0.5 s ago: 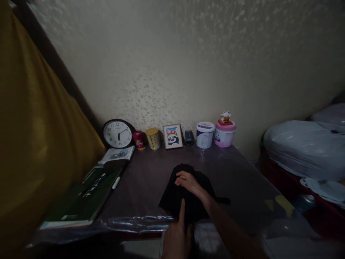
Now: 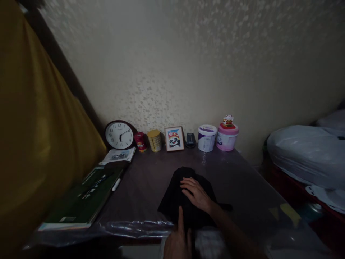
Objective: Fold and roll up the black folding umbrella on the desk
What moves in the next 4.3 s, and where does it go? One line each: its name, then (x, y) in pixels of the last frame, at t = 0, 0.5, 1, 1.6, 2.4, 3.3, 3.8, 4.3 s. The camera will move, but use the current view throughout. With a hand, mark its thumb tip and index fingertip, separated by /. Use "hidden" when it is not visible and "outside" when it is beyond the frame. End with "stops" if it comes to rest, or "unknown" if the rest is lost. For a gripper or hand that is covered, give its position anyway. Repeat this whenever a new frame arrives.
left hand: (186, 229)/(179, 208) (185, 228)/(177, 208) (185, 229)/(180, 217) (184, 226)/(175, 209) (184, 227)/(175, 210) (187, 243)/(181, 208) (185, 233)/(177, 207) (184, 230)/(175, 207)
right hand: (184, 191)/(179, 189) (181, 171)/(179, 166) (164, 205)/(162, 213) (214, 188)/(210, 187) (189, 173)/(186, 171) (174, 176)/(178, 171) (177, 199)/(172, 199) (178, 172)/(175, 169)

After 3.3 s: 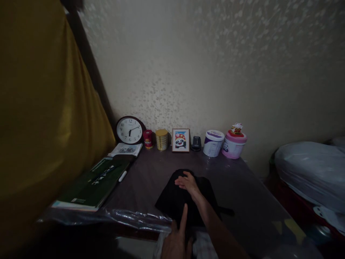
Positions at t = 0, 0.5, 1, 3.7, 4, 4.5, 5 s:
black folding umbrella: (183, 199) (183, 198) (182, 198) (188, 195) stops
left hand: (187, 240)/(183, 207) (186, 231)/(180, 205) (184, 229)/(177, 205) (178, 219)/(169, 209) (178, 221)/(169, 207) (180, 222)/(170, 207) (181, 228)/(174, 204)
right hand: (179, 175)/(183, 171) (180, 197)/(175, 196) (183, 172)/(180, 169) (195, 221)/(193, 219) (235, 205)/(230, 201) (202, 184)/(203, 182) (184, 172)/(186, 168)

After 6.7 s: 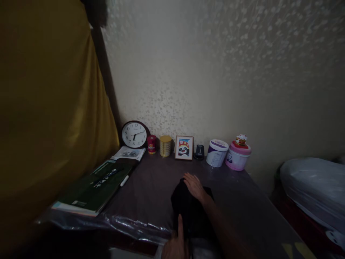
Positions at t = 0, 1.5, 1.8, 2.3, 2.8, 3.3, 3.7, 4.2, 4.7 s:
right hand: (186, 180)/(183, 177) (177, 193)/(175, 193) (207, 193)/(204, 190) (211, 200)/(209, 200) (194, 185)/(194, 186) (181, 186)/(182, 185) (178, 187)/(178, 185) (184, 203)/(180, 200) (189, 180)/(186, 175)

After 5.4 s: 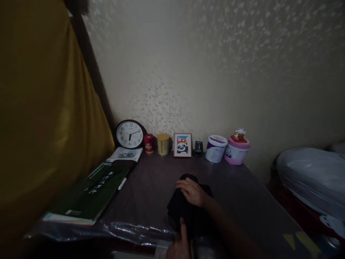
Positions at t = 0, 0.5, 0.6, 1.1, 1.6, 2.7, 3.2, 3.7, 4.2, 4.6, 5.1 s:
black folding umbrella: (190, 207) (190, 207) (190, 207) (191, 206) (190, 208) (195, 210) stops
right hand: (183, 190)/(175, 190) (175, 190)/(175, 194) (173, 191)/(173, 194) (177, 196)/(175, 198) (184, 179)/(180, 179) (186, 227)/(179, 214) (188, 229)/(181, 215) (208, 217)/(202, 207) (217, 204)/(213, 203) (214, 201)/(212, 201) (202, 189)/(201, 185)

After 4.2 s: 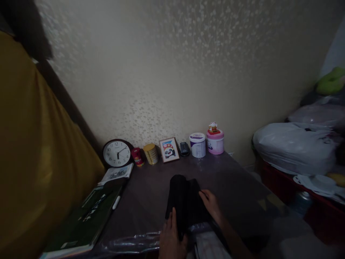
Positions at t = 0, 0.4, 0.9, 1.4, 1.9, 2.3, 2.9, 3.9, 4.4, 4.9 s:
right hand: (200, 192)/(199, 192) (197, 190)/(197, 191) (184, 183)/(185, 180) (170, 190)/(173, 183) (170, 194)/(168, 192) (177, 188)/(172, 184) (168, 208)/(163, 212) unknown

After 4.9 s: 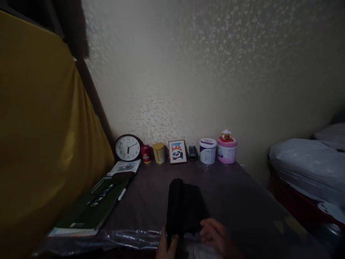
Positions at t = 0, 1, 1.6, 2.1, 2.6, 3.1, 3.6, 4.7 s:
right hand: (204, 223)/(200, 227) (183, 189)/(182, 187) (170, 193)/(171, 190) (174, 196)/(170, 199) (178, 181)/(176, 178) (173, 188)/(170, 185) (193, 196)/(189, 196) (198, 199)/(197, 199)

